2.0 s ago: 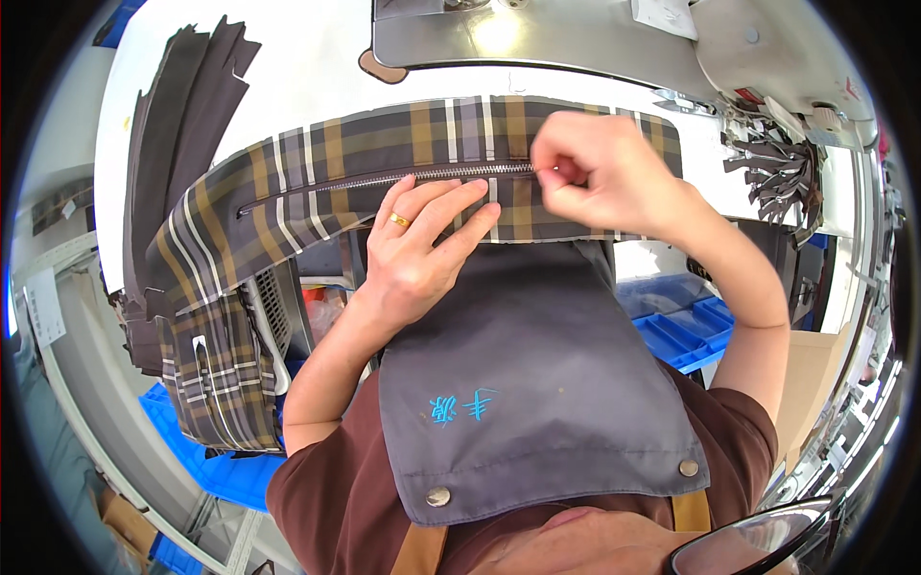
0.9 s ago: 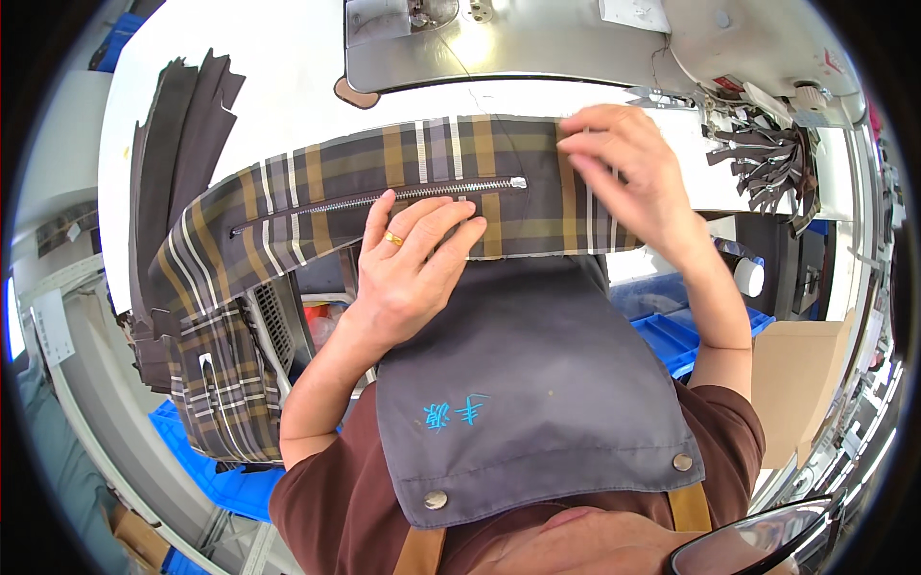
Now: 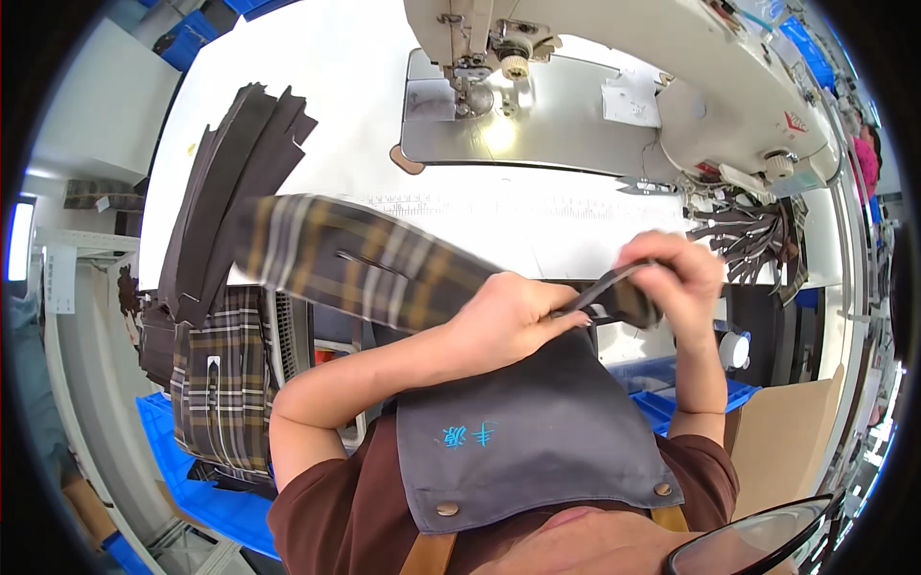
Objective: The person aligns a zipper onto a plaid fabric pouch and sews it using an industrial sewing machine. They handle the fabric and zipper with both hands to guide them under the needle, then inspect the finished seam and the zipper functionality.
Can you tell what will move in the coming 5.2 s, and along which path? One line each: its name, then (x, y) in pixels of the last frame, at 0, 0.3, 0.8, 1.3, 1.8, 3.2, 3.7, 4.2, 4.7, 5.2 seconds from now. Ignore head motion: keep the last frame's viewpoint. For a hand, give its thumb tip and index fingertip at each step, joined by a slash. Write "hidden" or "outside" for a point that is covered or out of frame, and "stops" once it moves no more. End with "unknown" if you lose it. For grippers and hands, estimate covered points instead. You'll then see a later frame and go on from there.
plaid fabric panel with zipper: (424, 280) (466, 272) (541, 270) (393, 269) (255, 189) (462, 303) (463, 293) (462, 293) (477, 267) (468, 236)
left hand: (571, 310)/(571, 300) (529, 249)/(532, 256) (252, 238)/(266, 250) (308, 297)/(324, 207) (283, 256)/(227, 195) (438, 93)/(440, 80) (427, 50)/(431, 33) (424, 85)/(414, 52) (375, 131)/(371, 94) (416, 249)/(414, 149)
right hand: (640, 271)/(626, 236) (572, 263)/(552, 230) (589, 214)/(576, 179) (448, 288)/(440, 262) (390, 299)/(354, 239) (530, 289)/(497, 274) (532, 284)/(494, 264) (529, 287)/(493, 265) (532, 238)/(510, 216) (512, 182)/(496, 179)

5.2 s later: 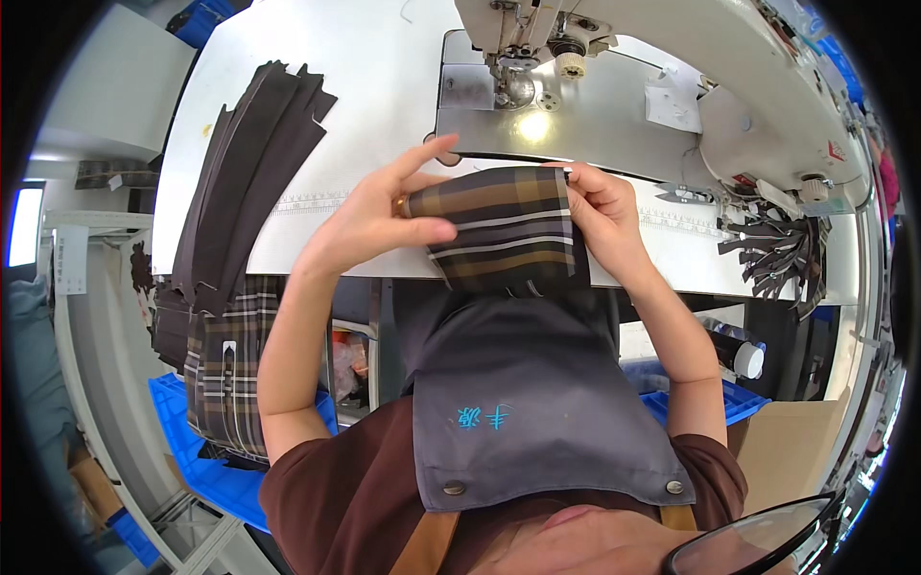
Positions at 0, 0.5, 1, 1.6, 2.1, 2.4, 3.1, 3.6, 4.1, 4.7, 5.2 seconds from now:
plaid fabric panel with zipper: (504, 237) (517, 227) (478, 208) (480, 201) (484, 202) (506, 210) (502, 206) (504, 206) (503, 208) (516, 195) (510, 201)
left hand: (450, 250)/(448, 140) (442, 214)/(491, 196) (419, 123)/(423, 107) (444, 97)/(443, 62) (484, 36)/(481, 21) (489, 28)/(487, 14) (470, 168)/(474, 130) (473, 169)/(485, 137) (469, 170)/(488, 140) (490, 180)/(497, 156) (496, 176)/(498, 158)
right hand: (552, 183)/(535, 178) (550, 179)/(532, 167) (529, 194)/(537, 135) (536, 189)/(512, 166) (539, 152)/(516, 123) (567, 168)/(544, 135) (555, 123)/(555, 112) (547, 132)/(536, 119) (542, 136)/(533, 123) (602, 130)/(605, 121) (541, 157)/(513, 140)

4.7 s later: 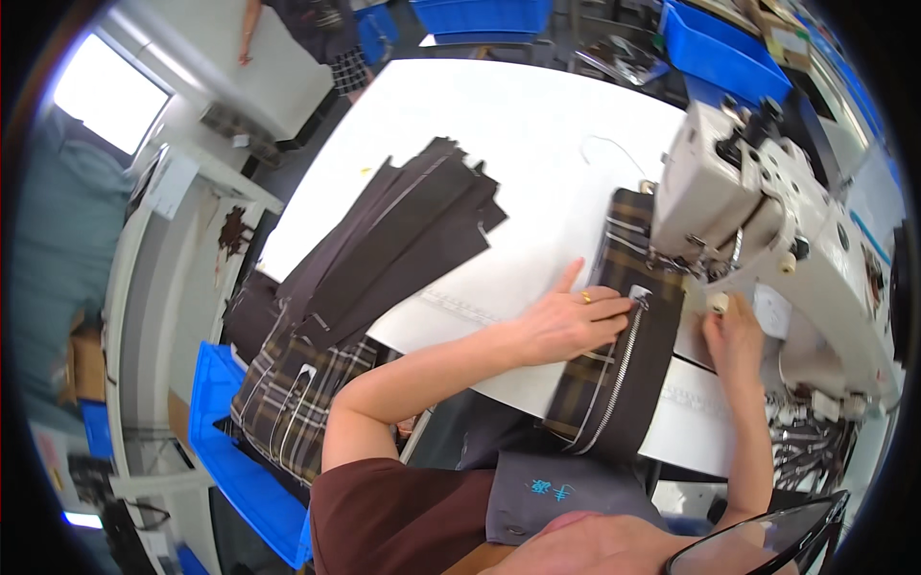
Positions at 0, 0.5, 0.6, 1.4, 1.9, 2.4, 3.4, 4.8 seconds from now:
left hand: (607, 341)/(620, 323) (613, 340)/(620, 326) (614, 340)/(621, 324) (487, 197)/(525, 216) (432, 163)/(498, 142) (538, 196)/(558, 189) (571, 240)/(580, 216) (560, 227)/(566, 206)
right hand: (709, 318)/(714, 312) (654, 336)/(639, 318) (653, 338)/(640, 319) (649, 344)/(637, 330) (650, 344)/(638, 332) (651, 345)/(636, 334) (648, 350)/(635, 335) (644, 348)/(634, 334)

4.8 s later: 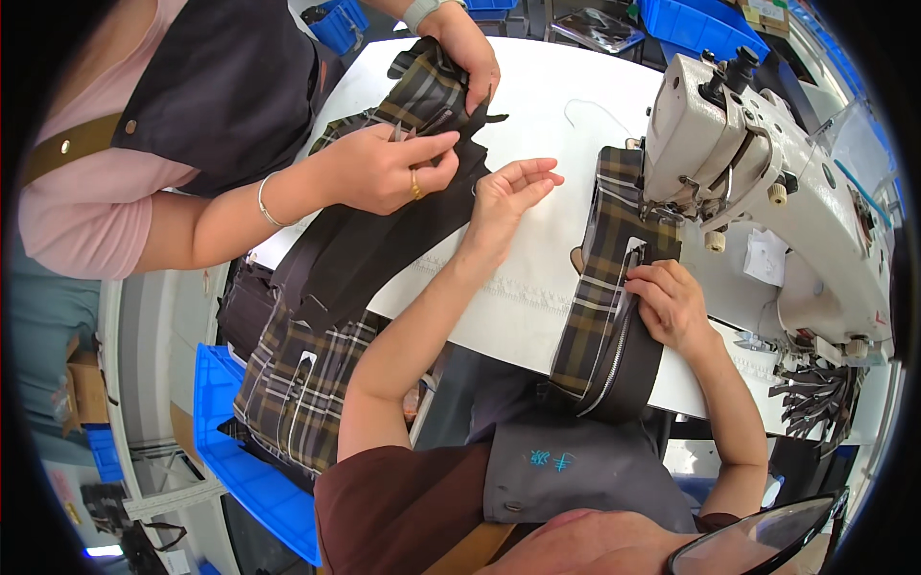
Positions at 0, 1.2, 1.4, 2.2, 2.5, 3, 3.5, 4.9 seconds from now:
plaid panel with zipper and two brown strips: (417, 101) (459, 134) (409, 104) (404, 280) (409, 279) (420, 288) (440, 278) (440, 278)
left hand: (553, 184)/(557, 164) (462, 153)/(454, 144) (413, 112)/(412, 103) (447, 342)/(452, 313) (392, 304)/(396, 276) (404, 319)/(434, 278) (593, 283)/(606, 270) (616, 243)/(618, 236)
right hand: (645, 300)/(634, 285) (645, 293)/(633, 282) (646, 291)/(633, 280) (649, 283)/(636, 276) (648, 285)/(635, 277) (644, 288)/(641, 280) (643, 294)/(639, 283) (657, 267)/(650, 252)

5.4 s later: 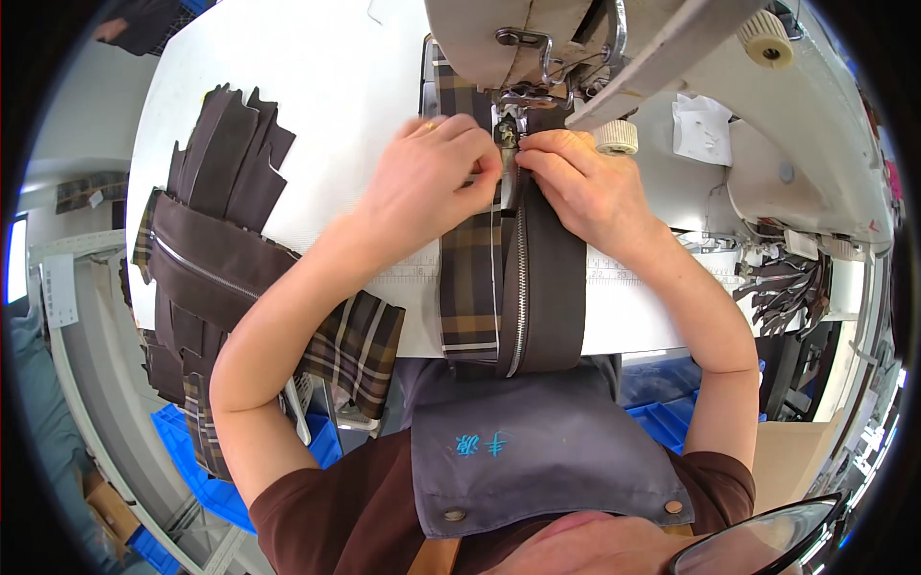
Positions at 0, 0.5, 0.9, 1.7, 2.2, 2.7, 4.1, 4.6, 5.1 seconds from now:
plaid panel with zipper and two brown strips: (259, 290) (259, 290) (259, 290) (259, 290) (259, 290) (259, 290) (264, 315) (264, 301) (172, 403)
left hand: (495, 185)/(484, 177) (482, 169)/(493, 138) (488, 173)/(499, 143) (487, 176)/(501, 144) (481, 220)/(497, 182) (479, 232)/(494, 206) (290, 358)/(266, 313) (242, 325)/(243, 282) (193, 457)/(174, 442)
right hand: (543, 172)/(529, 157) (536, 173)/(526, 154) (539, 176)/(530, 159) (537, 177)/(527, 156) (537, 178)/(533, 158) (521, 191)/(516, 157) (539, 170)/(520, 143) stops

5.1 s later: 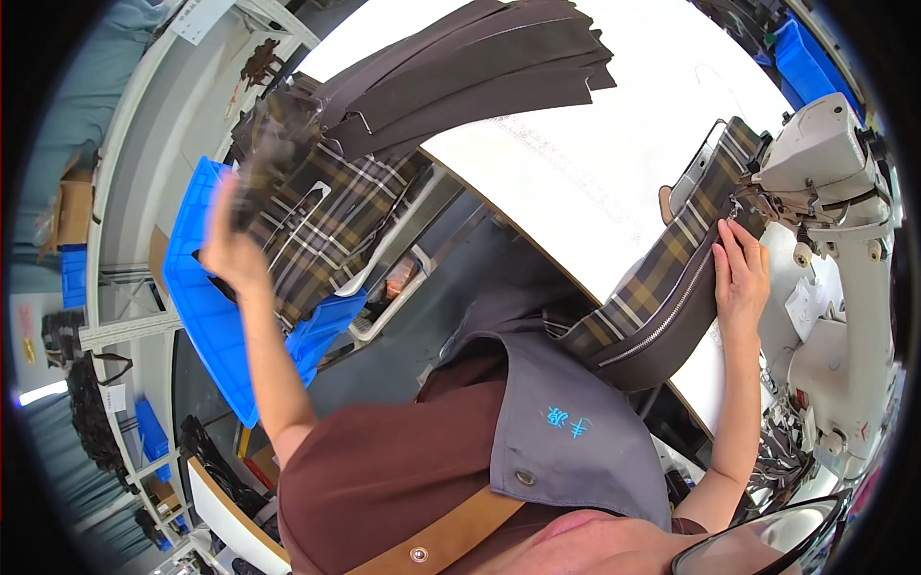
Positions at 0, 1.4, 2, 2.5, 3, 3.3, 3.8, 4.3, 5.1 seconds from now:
plaid panel with zipper and two brown strips: (271, 151) (370, 204) stops
dark brown fabric strip: hidden (474, 86) (475, 82) (475, 88) (474, 97) (468, 79) (501, 165) (572, 215) (587, 219)
left hand: (229, 216)/(229, 184) (572, 43)/(573, 41) (568, 32)/(563, 33) (580, 43)/(575, 41) (563, 53)/(545, 43) (551, 49)/(546, 44) (591, 188)/(590, 184) (625, 186)/(639, 178) (640, 190)/(678, 187)

